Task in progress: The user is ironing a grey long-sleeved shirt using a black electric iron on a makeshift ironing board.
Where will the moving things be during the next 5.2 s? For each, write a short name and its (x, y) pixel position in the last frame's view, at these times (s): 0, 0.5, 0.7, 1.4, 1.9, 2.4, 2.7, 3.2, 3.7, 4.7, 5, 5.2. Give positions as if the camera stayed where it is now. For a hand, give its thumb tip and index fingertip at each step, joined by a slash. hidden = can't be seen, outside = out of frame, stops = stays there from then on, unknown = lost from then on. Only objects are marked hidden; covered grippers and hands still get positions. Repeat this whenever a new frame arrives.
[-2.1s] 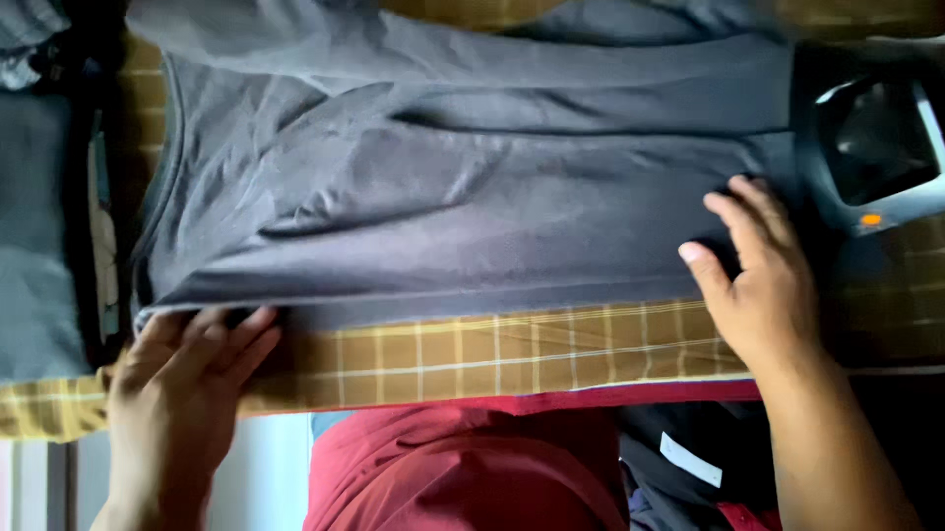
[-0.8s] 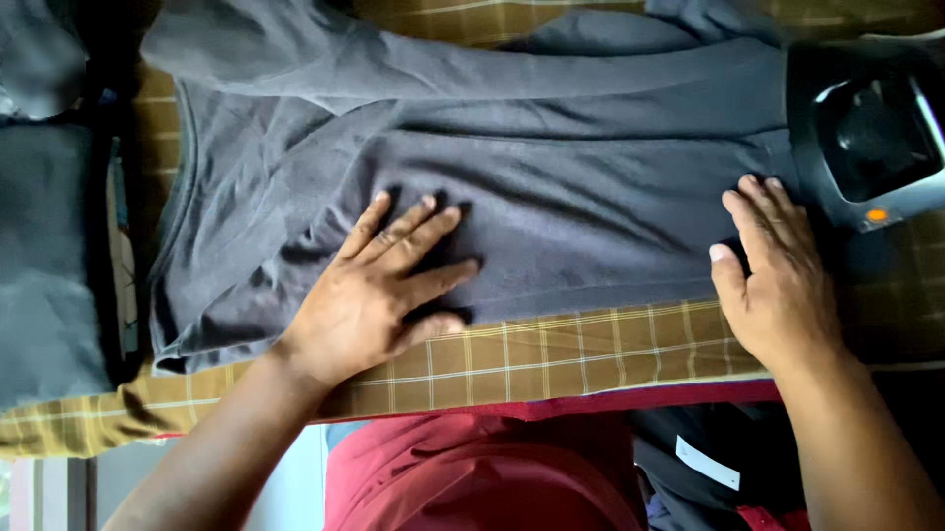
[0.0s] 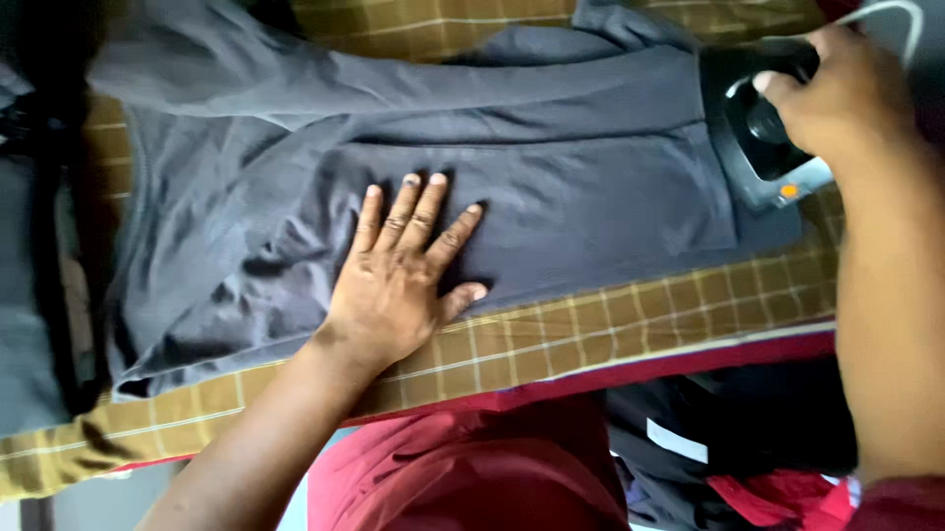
grey long-sleeved shirt: (443, 184) (443, 184) (443, 184) (443, 184) (392, 182) (413, 166) (398, 156) (408, 161) (440, 188) stops
black electric iron: (768, 125) (698, 189) (715, 158) (474, 198) (419, 241) (358, 219) (338, 248) (312, 282) (220, 319) (375, 189) (592, 209) (710, 205)
left hand: (484, 287)/(479, 206) (551, 271)/(536, 181) (549, 281)/(534, 187) (290, 258)/(244, 236) (239, 251)/(225, 267) (230, 258)/(213, 272) (227, 289)/(183, 266) (122, 371)/(145, 356) outside (395, 279)/(319, 207) (414, 294)/(320, 209) (414, 293)/(320, 210)
right hand: (763, 77)/(801, 61) (701, 136)/(750, 124) (715, 110)/(761, 95) (459, 189)/(505, 172) (429, 254)/(475, 229) (345, 222)/(407, 208) (337, 261)/(387, 231) (323, 296)/(357, 262) (223, 334)/(263, 300) (358, 190)/(398, 177) (564, 182)/(619, 184) (692, 157)/(745, 169)

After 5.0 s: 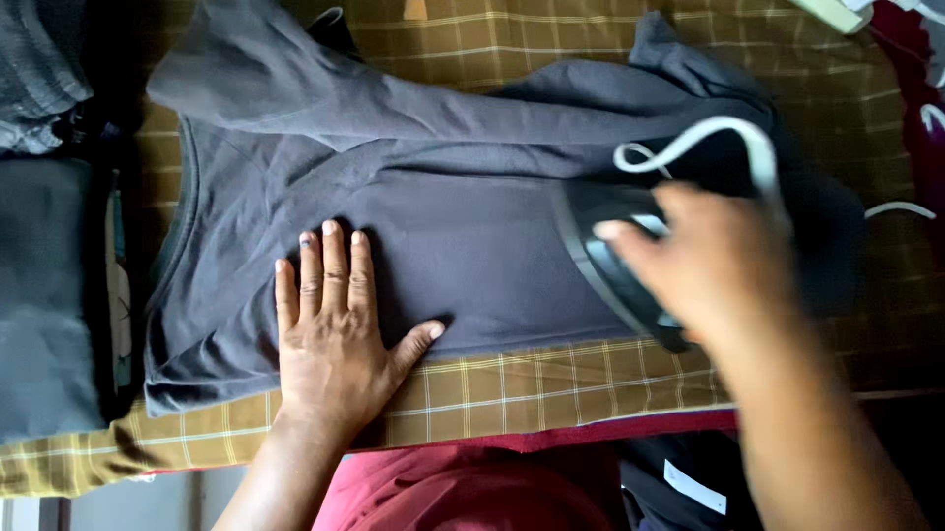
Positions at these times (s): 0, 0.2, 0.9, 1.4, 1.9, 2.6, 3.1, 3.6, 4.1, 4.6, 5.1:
grey long-sleeved shirt: (480, 221) (480, 221) (501, 212) (488, 197) (483, 188) (483, 188) (486, 188) (480, 193) stops
black electric iron: (632, 258) (756, 262) (793, 247) (793, 247) (793, 247) (793, 247) (793, 247) (793, 247) (770, 247) (808, 118) (723, 77)
left hand: (442, 328)/(356, 235) (441, 327)/(356, 237) (244, 60)/(231, 68) (166, 15)/(142, 18) (274, 48)/outside (445, 152)/(426, 84) (443, 154)/(428, 84) (443, 154)/(429, 83) (466, 167)/(460, 95) (477, 189)/(471, 117) (476, 176)/(466, 106)
right hand: (604, 228)/(661, 233) (741, 211)/(796, 227) (672, 53)/(631, 22) outside (699, 73)/(713, 26) (838, 145)/(852, 168) (740, 98)/(773, 83) (809, 25)/outside (768, 205)/(801, 187) (800, 60)/(856, 67) (702, 58)/(758, 30)

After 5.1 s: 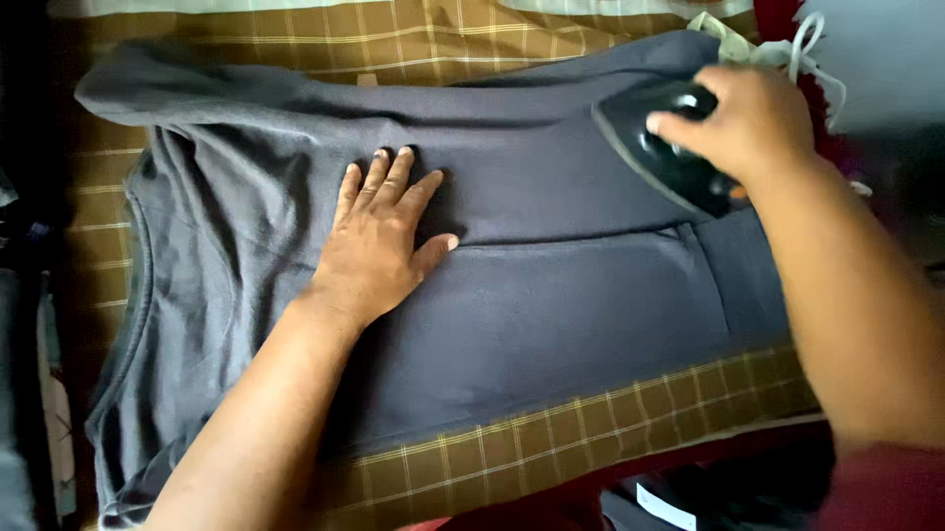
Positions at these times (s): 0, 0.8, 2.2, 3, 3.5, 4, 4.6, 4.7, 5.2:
grey long-sleeved shirt: (465, 251) (465, 251) (452, 260) (456, 302) (464, 319) (475, 288) (508, 280) (519, 282) (481, 283)
black electric iron: (672, 145) (559, 161) (653, 256) (653, 256) (653, 256) (737, 251) (837, 175) (839, 159) (828, 177)
left hand: (452, 240)/(438, 173) (418, 224)/(410, 166) (141, 475)/(67, 475) outside (204, 365)/(185, 319) (580, 127)/(571, 111) (702, 85)/(686, 76) (685, 93)/(654, 80) (533, 98)/(500, 95)
right hand: (650, 122)/(695, 97) (535, 151)/(563, 136) (771, 297)/(783, 291) (826, 371)/(843, 366) (685, 234)/(711, 184) (655, 222)/(709, 214) (721, 177)/(781, 176) (734, 144)/(794, 140) (692, 146)/(758, 155)

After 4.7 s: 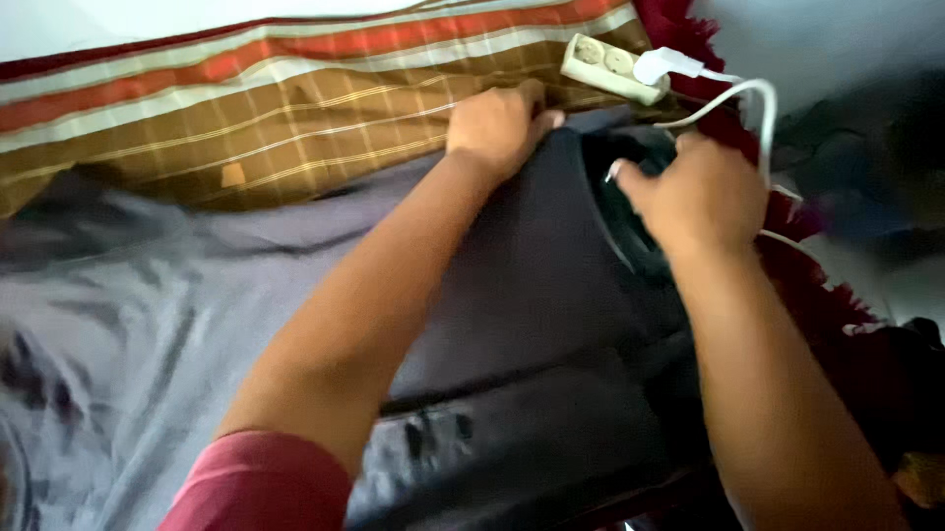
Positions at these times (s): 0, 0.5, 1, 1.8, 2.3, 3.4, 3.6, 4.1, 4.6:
grey long-sleeved shirt: (443, 332) (399, 339) (404, 351) (386, 359) (405, 341) (378, 354) (364, 357) stops
black electric iron: (635, 199) (552, 250) (302, 323) (37, 457) outside outside outside outside outside
left hand: (560, 119)/(531, 110) (397, 157)/(368, 157) (269, 207)/(243, 193) outside (44, 321)/(15, 306) outside outside outside outside
right hand: (615, 165)/(683, 148) (553, 181)/(628, 177) (379, 258)/(437, 224) (235, 294)/(318, 270) (167, 333)/(246, 305) outside/(81, 349) outside/(77, 379) (33, 496)/(118, 433) outside/(48, 483)

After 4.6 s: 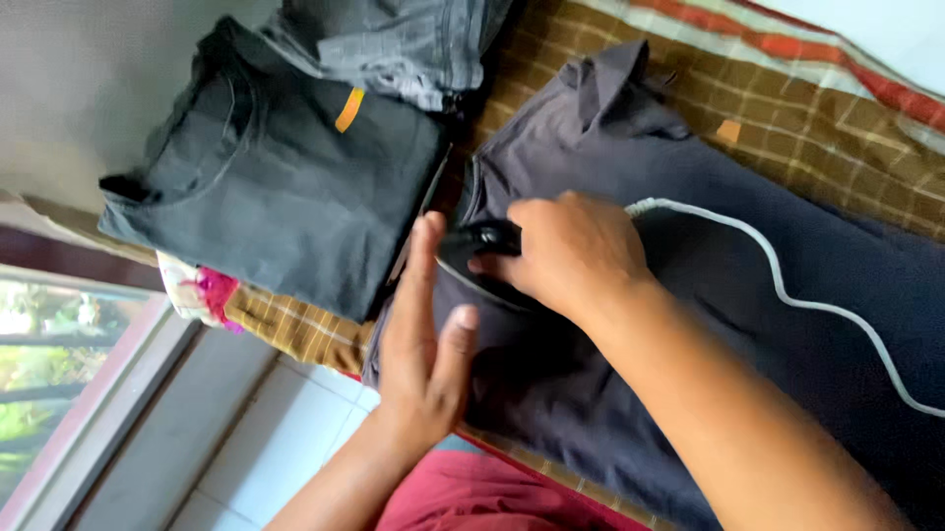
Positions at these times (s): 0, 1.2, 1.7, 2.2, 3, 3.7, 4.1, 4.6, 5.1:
grey long-sleeved shirt: (664, 317) (664, 317) (664, 317) (678, 346) (729, 343) stops
black electric iron: (499, 263) outside outside outside outside outside outside outside outside
left hand: (465, 313)/(427, 231) (651, 265)/(649, 192) (652, 267)/(653, 195) (759, 201)/(744, 188) (719, 212)/(753, 168) (746, 270)/(737, 190) (750, 273)/(739, 193) stops
right hand: (478, 270)/(529, 251) outside (893, 274)/outside (859, 317)/(922, 331) (800, 220)/(847, 216) outside outside outside outside

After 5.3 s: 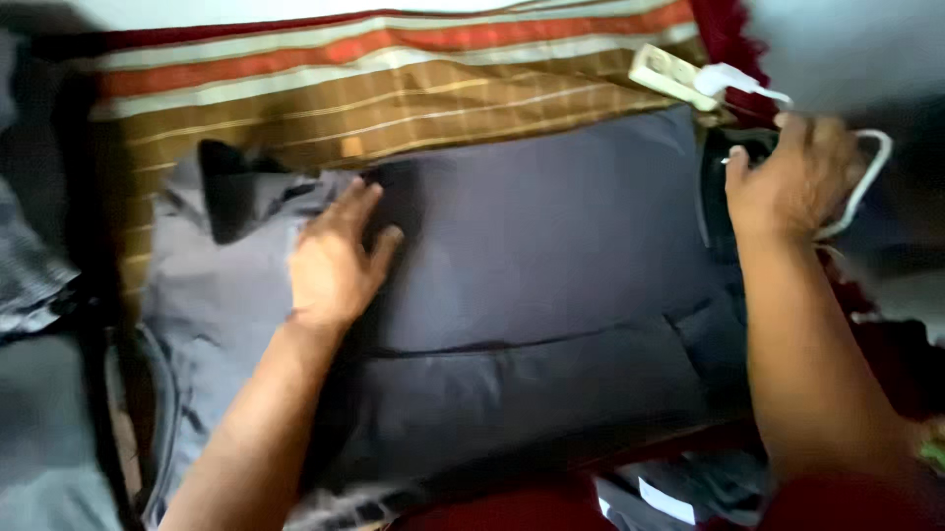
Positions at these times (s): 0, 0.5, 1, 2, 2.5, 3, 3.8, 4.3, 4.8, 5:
grey long-sleeved shirt: (450, 310) (463, 312) (455, 391) (450, 380) (437, 389) (444, 385) (450, 378) (467, 387) (510, 362) (500, 322)
black electric iron: (734, 189) (748, 187) (748, 187) (642, 163) stops
left hand: (390, 230)/(370, 187) (206, 207)/(175, 196) (147, 493)/(163, 435) (202, 524)/(213, 471) unknown
right hand: (732, 150)/(771, 132) (648, 158)/(643, 138) (727, 351)/(702, 317) (647, 152)/(648, 121) (707, 288)/(724, 269) (725, 277)/(744, 241) (759, 306)/(742, 253) (762, 279)/(772, 269) (734, 238)/(749, 256) (735, 215)/(753, 253)

